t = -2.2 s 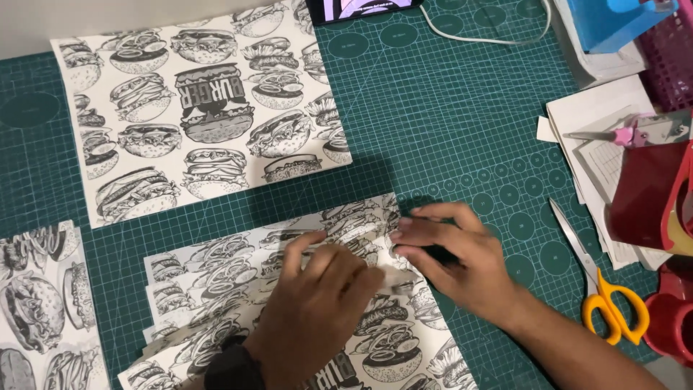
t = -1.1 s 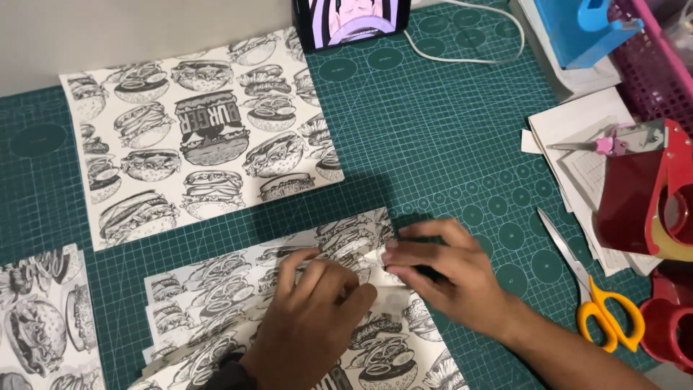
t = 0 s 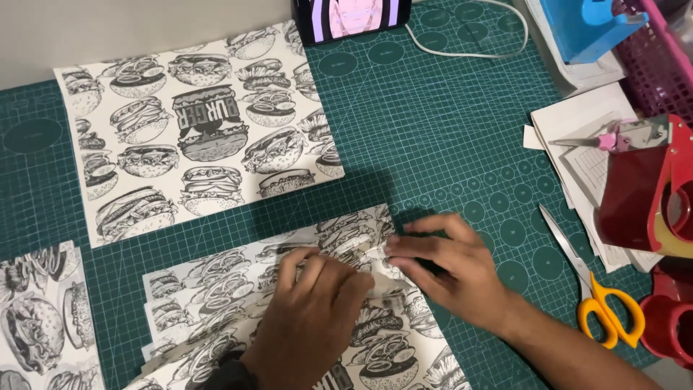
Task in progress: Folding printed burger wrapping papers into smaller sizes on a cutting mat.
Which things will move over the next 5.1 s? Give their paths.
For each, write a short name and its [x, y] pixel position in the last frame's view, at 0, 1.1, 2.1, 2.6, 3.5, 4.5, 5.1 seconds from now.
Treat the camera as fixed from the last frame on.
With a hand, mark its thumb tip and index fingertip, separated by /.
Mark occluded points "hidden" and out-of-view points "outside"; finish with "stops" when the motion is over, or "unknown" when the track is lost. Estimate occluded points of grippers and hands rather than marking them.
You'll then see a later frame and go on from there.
right hand: [393, 269]/[394, 247] [396, 268]/[394, 250] [394, 266]/[397, 241] [398, 263]/[401, 239] [401, 277]/[406, 266] [396, 273]/[398, 258] [398, 273]/[402, 263]

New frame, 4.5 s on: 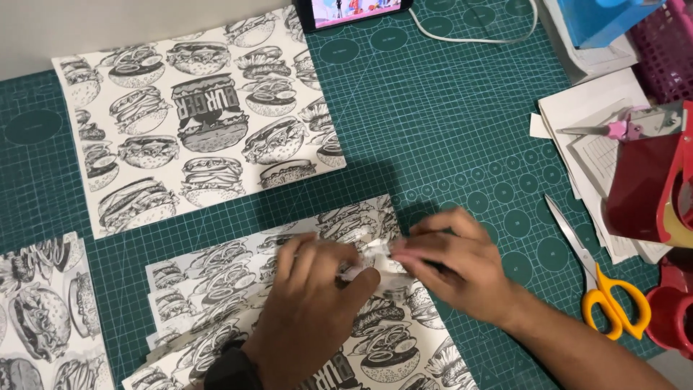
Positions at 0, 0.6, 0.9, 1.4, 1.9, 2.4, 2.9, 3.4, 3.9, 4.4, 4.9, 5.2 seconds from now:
left hand: [379, 281]/[373, 270] [367, 275]/[370, 272] [364, 279]/[372, 279] [365, 279]/[375, 275] [374, 281]/[374, 272] [378, 286]/[372, 272] [362, 275]/[376, 273] [368, 282]/[375, 271] [365, 284]/[373, 273] [365, 280]/[373, 272] [367, 275]/[372, 271] [357, 272]/[371, 273]
right hand: [398, 264]/[400, 248] [400, 264]/[403, 254] [409, 260]/[409, 245] [410, 267]/[411, 257] [406, 265]/[408, 252] [404, 263]/[407, 249] [405, 271]/[413, 250] [404, 270]/[410, 250] [406, 267]/[411, 252] [402, 268]/[406, 254] [401, 266]/[402, 250] [402, 261]/[403, 235]

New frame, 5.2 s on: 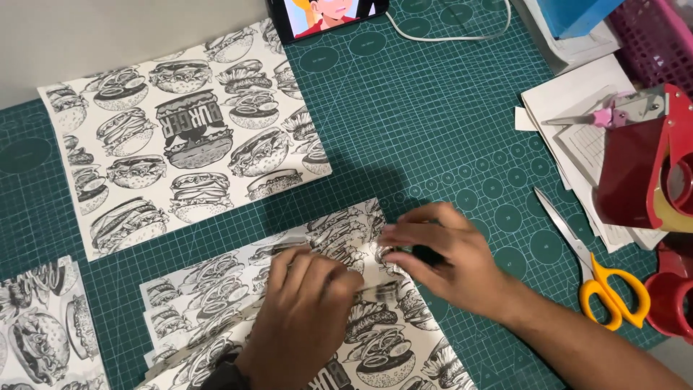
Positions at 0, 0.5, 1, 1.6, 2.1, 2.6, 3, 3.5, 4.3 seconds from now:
left hand: [345, 277]/[357, 278] [351, 279]/[353, 285] [361, 291]/[360, 287] [346, 285]/[357, 286] [370, 296]/[361, 285] [352, 282]/[359, 280] stops
right hand: [389, 264]/[388, 238] [394, 266]/[392, 245] [398, 267]/[399, 252] [389, 262]/[391, 241] [388, 259]/[390, 240] [396, 262]/[395, 248] [389, 265]/[389, 249] [387, 264]/[386, 245] [396, 259]/[398, 243]

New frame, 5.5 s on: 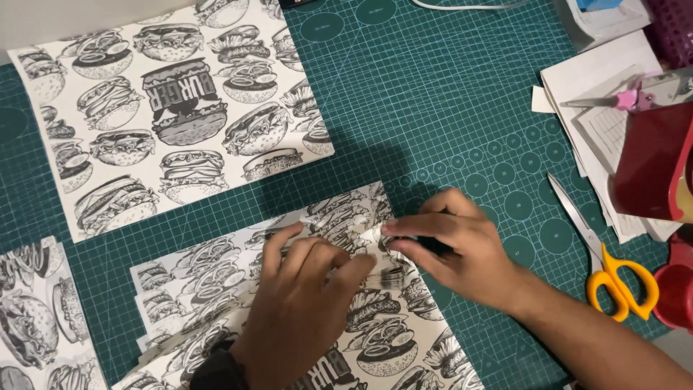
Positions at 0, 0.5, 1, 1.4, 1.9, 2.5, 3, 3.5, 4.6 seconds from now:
right hand: [396, 250]/[394, 229] [395, 251]/[396, 232] [397, 249]/[402, 228] [403, 253]/[407, 238] [402, 260]/[398, 247] [397, 250]/[396, 239] [400, 254]/[407, 218] [401, 252]/[409, 221] [397, 256]/[401, 234]

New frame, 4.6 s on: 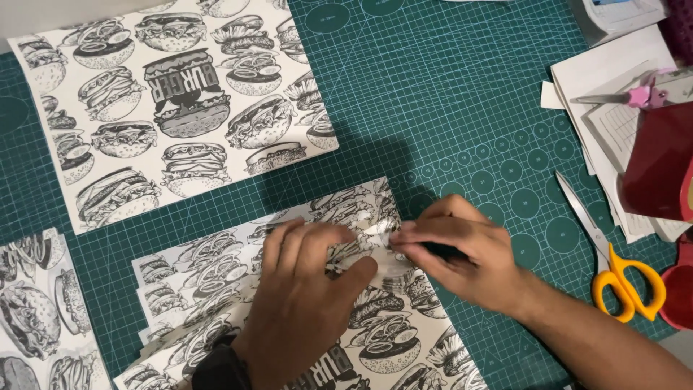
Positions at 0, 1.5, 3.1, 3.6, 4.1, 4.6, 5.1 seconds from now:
stack of burger-print wrapping papers: [41, 314] [41, 314] [43, 346] outside [104, 387] [304, 358] [307, 352]
batch of burger-print wrapping sheets: hidden outside hidden [329, 350] [326, 363] hidden hidden
left hand: [367, 270]/[370, 261] [364, 306]/[364, 314] outside outside unknown
right hand: [401, 253]/[406, 231] [416, 316]/[408, 256] unknown

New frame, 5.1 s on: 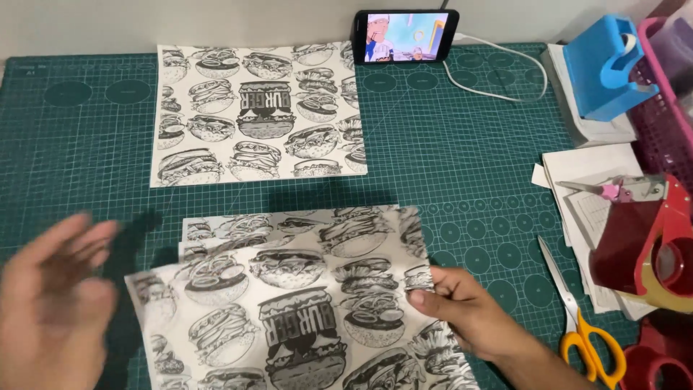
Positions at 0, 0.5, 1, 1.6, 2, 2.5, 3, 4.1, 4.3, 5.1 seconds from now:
stack of burger-print wrapping papers: [301, 336] [385, 236] [582, 182] [550, 204] [549, 208] [547, 210] [534, 221] [197, 115] [233, 114] [257, 110]
left hand: [107, 282]/[87, 223] [251, 228]/[247, 195] [467, 131]/[464, 96] [461, 154]/[463, 123] [455, 152]/[456, 137] [451, 155]/[455, 124] [436, 158]/[444, 137] [58, 163]/[74, 134] [131, 122]/[130, 104] [170, 111]/[166, 96]
right hand: [410, 296]/[419, 298] [538, 263]/[563, 236] [677, 291]/[690, 280] [628, 284]/[665, 283] [621, 287]/[643, 308] [624, 291]/[673, 285] [606, 304]/[659, 299] [295, 107]/[327, 79] [313, 103]/[341, 77] [325, 96]/[355, 77]

